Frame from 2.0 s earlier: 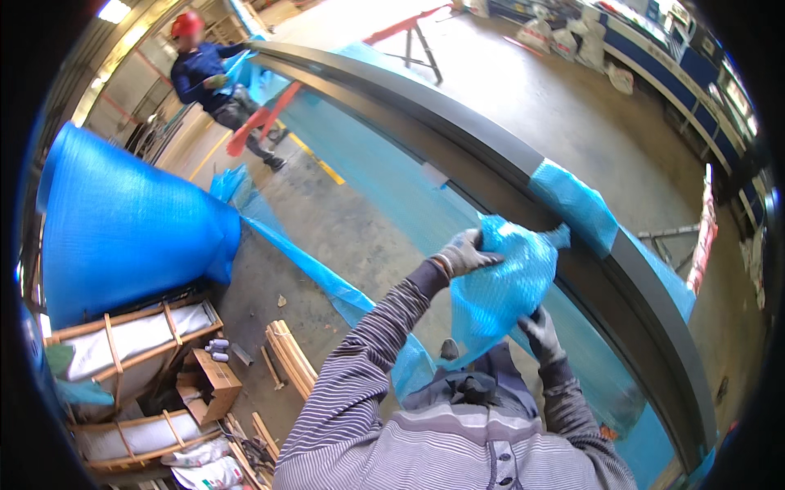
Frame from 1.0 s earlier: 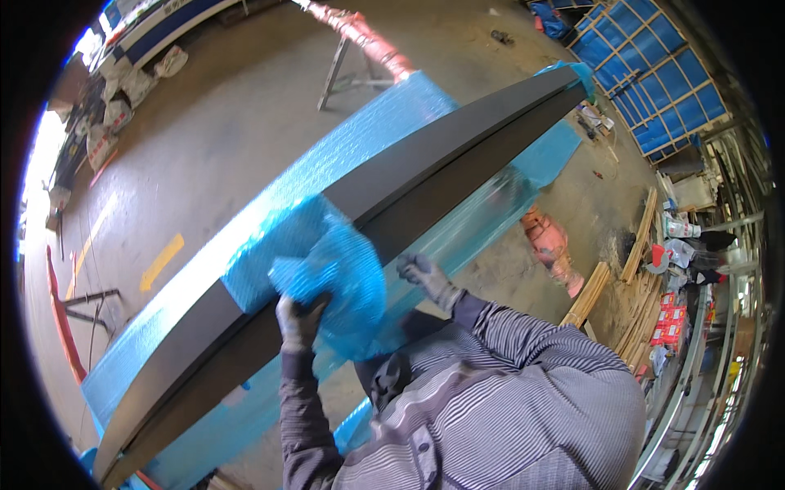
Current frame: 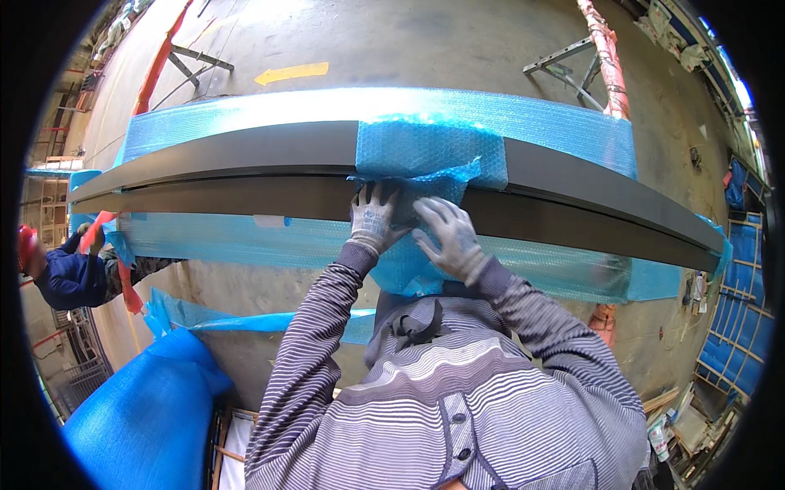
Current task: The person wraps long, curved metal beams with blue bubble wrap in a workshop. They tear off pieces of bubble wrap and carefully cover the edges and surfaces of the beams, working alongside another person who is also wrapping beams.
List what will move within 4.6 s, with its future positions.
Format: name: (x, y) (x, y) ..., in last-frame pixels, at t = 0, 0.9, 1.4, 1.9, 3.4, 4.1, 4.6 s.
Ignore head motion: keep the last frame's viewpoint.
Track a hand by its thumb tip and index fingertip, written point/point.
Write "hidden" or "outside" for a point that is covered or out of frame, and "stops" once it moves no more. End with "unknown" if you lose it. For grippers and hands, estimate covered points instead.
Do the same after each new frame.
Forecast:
piece of blue bubble wrap: (411, 235) (418, 224) (410, 222) (389, 239) (387, 234) (396, 234) (407, 228)
left hand: (407, 228)/(395, 185) (411, 218)/(389, 181) (405, 221)/(384, 187) (379, 215)/(356, 182) (377, 205)/(359, 180) (394, 227)/(383, 185) (402, 215)/(385, 182)
right hand: (421, 231)/(427, 201) (459, 194)/(465, 176) (443, 204)/(443, 184) (397, 207)/(391, 180) (403, 207)/(410, 187) (417, 204)/(426, 178) (434, 246)/(432, 245)

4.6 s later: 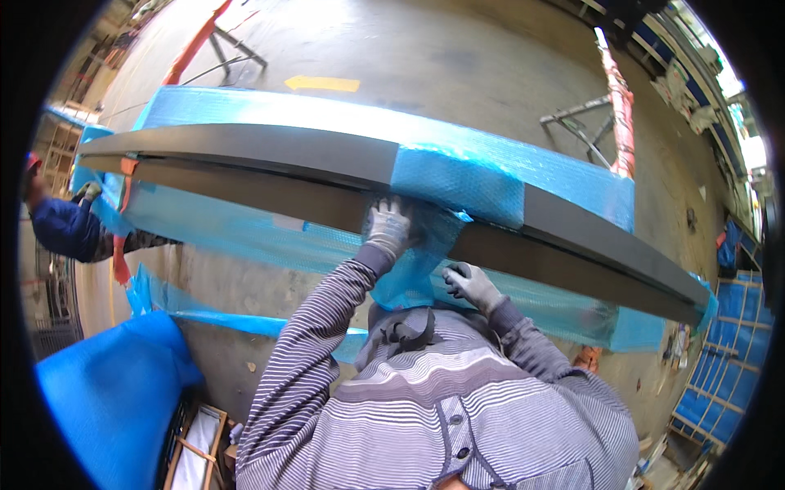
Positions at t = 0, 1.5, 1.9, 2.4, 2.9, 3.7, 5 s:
piece of blue bubble wrap: (420, 252) (406, 239) (392, 233) (401, 262) stops
left hand: (417, 240)/(406, 205) (426, 234)/(410, 240) (454, 199)/(448, 196) (411, 222)/(423, 217) (337, 372)/(342, 376) (305, 369)/(312, 372) (196, 348)/(200, 350)
right hand: (446, 272)/(443, 272) (450, 165)/(460, 151) (454, 160)/(470, 173) (472, 142)/(472, 129) (426, 316)/(425, 301) (367, 292)/(380, 287) (197, 254)/(210, 249)

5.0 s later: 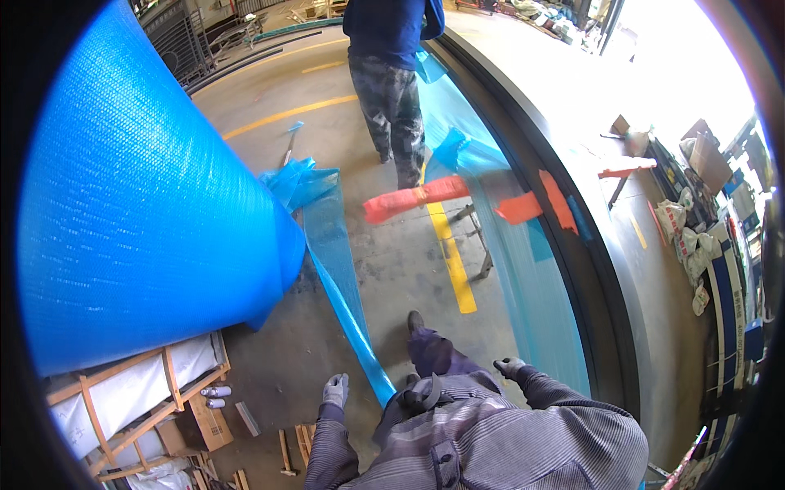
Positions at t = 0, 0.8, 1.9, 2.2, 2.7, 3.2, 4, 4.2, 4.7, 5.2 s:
left hand: (344, 377)/(345, 383) (329, 362)/(327, 355) (317, 220)/(313, 229) (294, 235)/(292, 241) (311, 218)/(308, 224) (310, 220)/(310, 224) (304, 216)/(301, 222) (299, 216)/(297, 222) (295, 210)/(294, 217) (285, 183)/(285, 189)
right hand: (494, 362)/(499, 367) (389, 217)/(400, 207) (382, 227)/(407, 215) (378, 225)/(402, 215) (372, 216)/(394, 210) (370, 215)/(391, 210) (374, 228)/(398, 217) (377, 228)/(400, 218) (378, 234)/(402, 228) (391, 176)/(401, 187)

